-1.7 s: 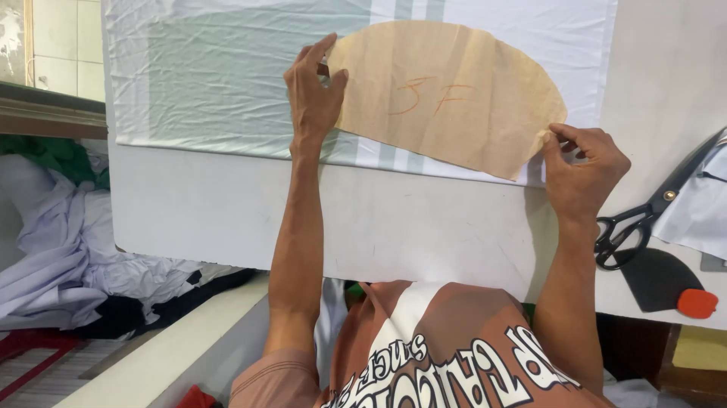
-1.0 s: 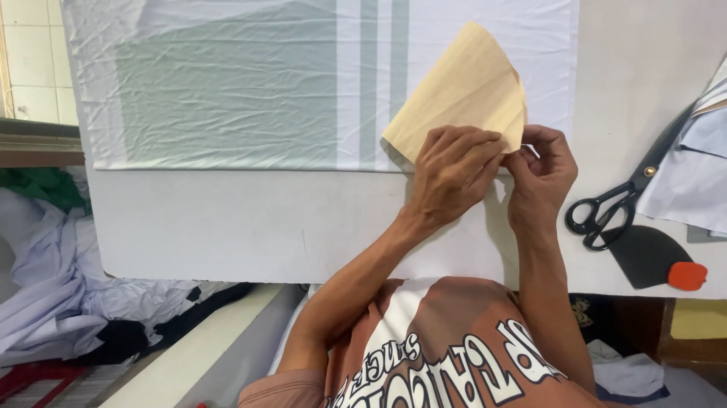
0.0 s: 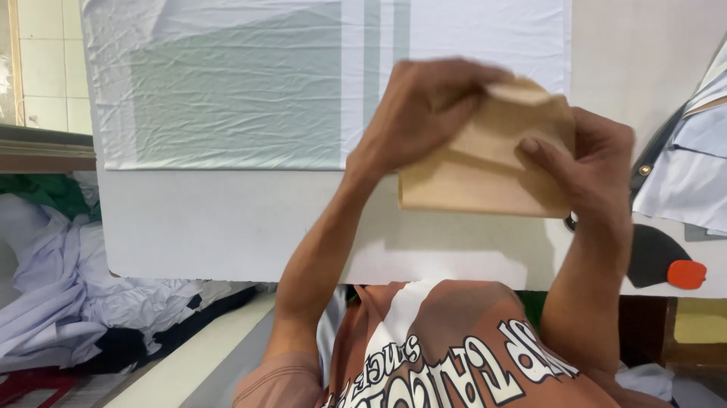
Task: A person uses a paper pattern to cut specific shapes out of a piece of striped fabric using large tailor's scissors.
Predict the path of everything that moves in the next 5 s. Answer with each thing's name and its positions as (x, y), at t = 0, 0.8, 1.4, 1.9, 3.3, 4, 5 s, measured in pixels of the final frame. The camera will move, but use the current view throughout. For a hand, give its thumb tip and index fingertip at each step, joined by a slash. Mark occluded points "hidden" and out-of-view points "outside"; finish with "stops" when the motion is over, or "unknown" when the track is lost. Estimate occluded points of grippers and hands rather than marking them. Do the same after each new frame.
brown paper pattern: (486, 153) (472, 106) (472, 117) (473, 117) (476, 118) (476, 118) (468, 114)
left hand: (482, 93)/(507, 70) (450, 46)/(482, 25) (432, 65)/(463, 58) (490, 107)/(492, 93) (485, 91)/(480, 54) (468, 59)/(463, 63) (453, 56)/(451, 58)
right hand: (520, 141)/(534, 145) (511, 149)/(546, 116) (521, 152)/(529, 138) (493, 169)/(490, 171) (520, 176)/(522, 167) (523, 175)/(525, 166) (512, 179)/(512, 173)

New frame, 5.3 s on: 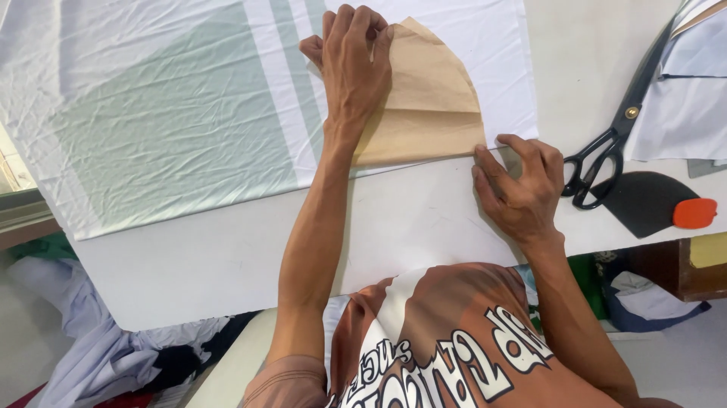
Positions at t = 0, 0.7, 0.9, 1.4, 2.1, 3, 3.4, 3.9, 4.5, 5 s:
left hand: (388, 35)/(386, 39) (400, 20)/(388, 37) (406, 23)/(389, 34) (411, 25)/(384, 37) (400, 38)/(397, 32) (460, 104)/(431, 46) (462, 105)/(430, 46) (452, 101)/(417, 54) (453, 103)/(415, 48) (456, 108)/(422, 42)
right hand: (480, 160)/(477, 149) (479, 162)/(476, 150) (478, 162)/(478, 155) (445, 51)/(460, 48) (407, 22)/(425, 34) (458, 92)/(466, 89) (474, 141)/(494, 148) (475, 135)/(497, 147) (481, 133)/(478, 128) (480, 133)/(478, 127)

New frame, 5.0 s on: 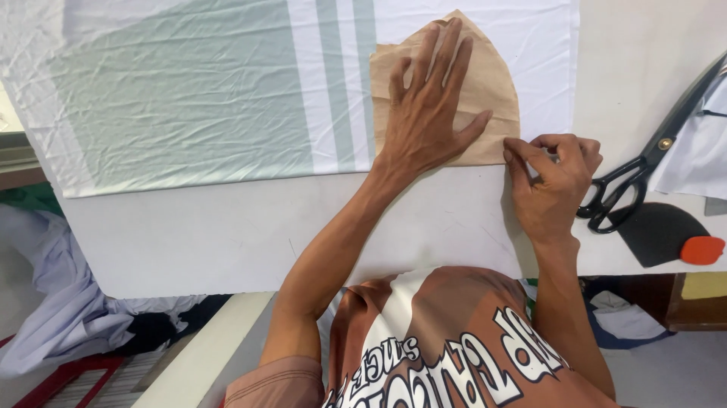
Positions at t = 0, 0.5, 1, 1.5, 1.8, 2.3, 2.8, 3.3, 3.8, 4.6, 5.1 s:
left hand: (489, 114)/(468, 40) (485, 113)/(466, 47) (455, 94)/(455, 70) (462, 93)/(462, 67) (470, 97)/(465, 58) (485, 106)/(465, 43) (490, 113)/(463, 42) (484, 119)/(457, 58) (495, 124)/(470, 47) (487, 121)/(462, 57) (489, 126)/(462, 54)
right hand: (510, 144)/(510, 137) (487, 3)/(473, 2) (439, 30)/(458, 23) (451, 18)/(458, 1) (454, 18)/outside (451, 8)/(460, 12) (463, 5)/(472, 9) (537, 26)/outside outside/(452, 5) (599, 12)/(536, 20) outside

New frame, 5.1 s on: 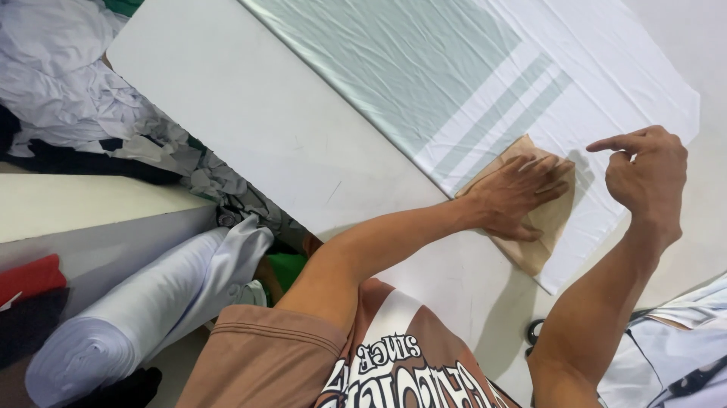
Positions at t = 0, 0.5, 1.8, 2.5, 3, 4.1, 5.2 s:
left hand: (538, 237)/(565, 184) (541, 235)/(566, 184) (547, 233)/(573, 186) (547, 232)/(573, 187) (548, 232)/(573, 186) (547, 236)/(582, 185) (551, 232)/(581, 182)
right hand: (632, 160)/(591, 145) (589, 113)/(549, 99) (425, 220)/(436, 203) stops

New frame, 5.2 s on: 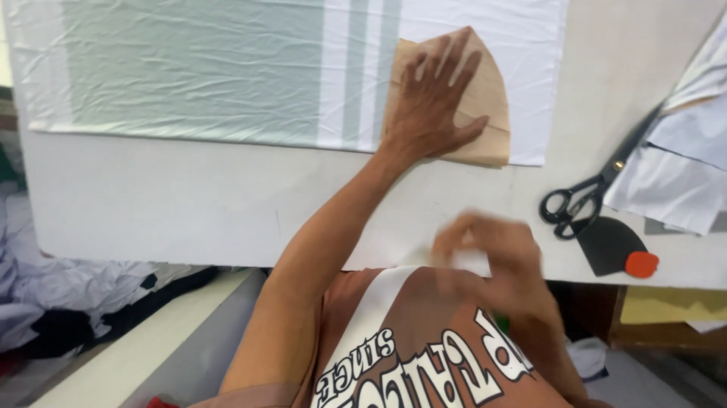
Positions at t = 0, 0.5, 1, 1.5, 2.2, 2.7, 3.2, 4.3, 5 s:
left hand: (489, 119)/(479, 52) (483, 119)/(480, 54) (484, 109)/(472, 51) (486, 131)/(481, 68) (358, 115)/(350, 131) (377, 138)/(370, 147) (381, 143)/(372, 154) (383, 140)/(374, 150) (378, 140)/(374, 145)
right hand: (449, 262)/(443, 264) (506, 157)/(509, 162) (500, 155)/(503, 160) (498, 160)/(505, 153) (502, 160)/(492, 154) (498, 156)/(494, 152) (495, 156)/(496, 151) (468, 168)/(471, 156) (469, 174)/(475, 155)

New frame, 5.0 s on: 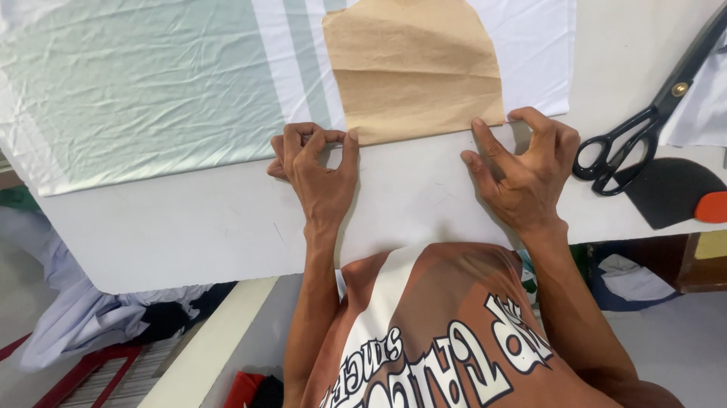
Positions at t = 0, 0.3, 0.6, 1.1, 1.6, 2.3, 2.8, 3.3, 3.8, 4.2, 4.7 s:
left hand: (352, 133)/(348, 141) (368, 128)/(360, 120) (463, 69)/(451, 28) (475, 75)/outside (475, 69)/outside (435, 58)/(427, 48) (436, 50)/(431, 32) (448, 57)/(433, 8) (467, 79)/(441, 3) (476, 88)/outside (487, 115)/(443, 1)
right hand: (467, 149)/(472, 121) (467, 147)/(473, 122) (470, 143)/(474, 125) (468, 146)/(475, 124) (497, 52)/(505, 38) outside outside outside outside outside (593, 132)/(629, 116)

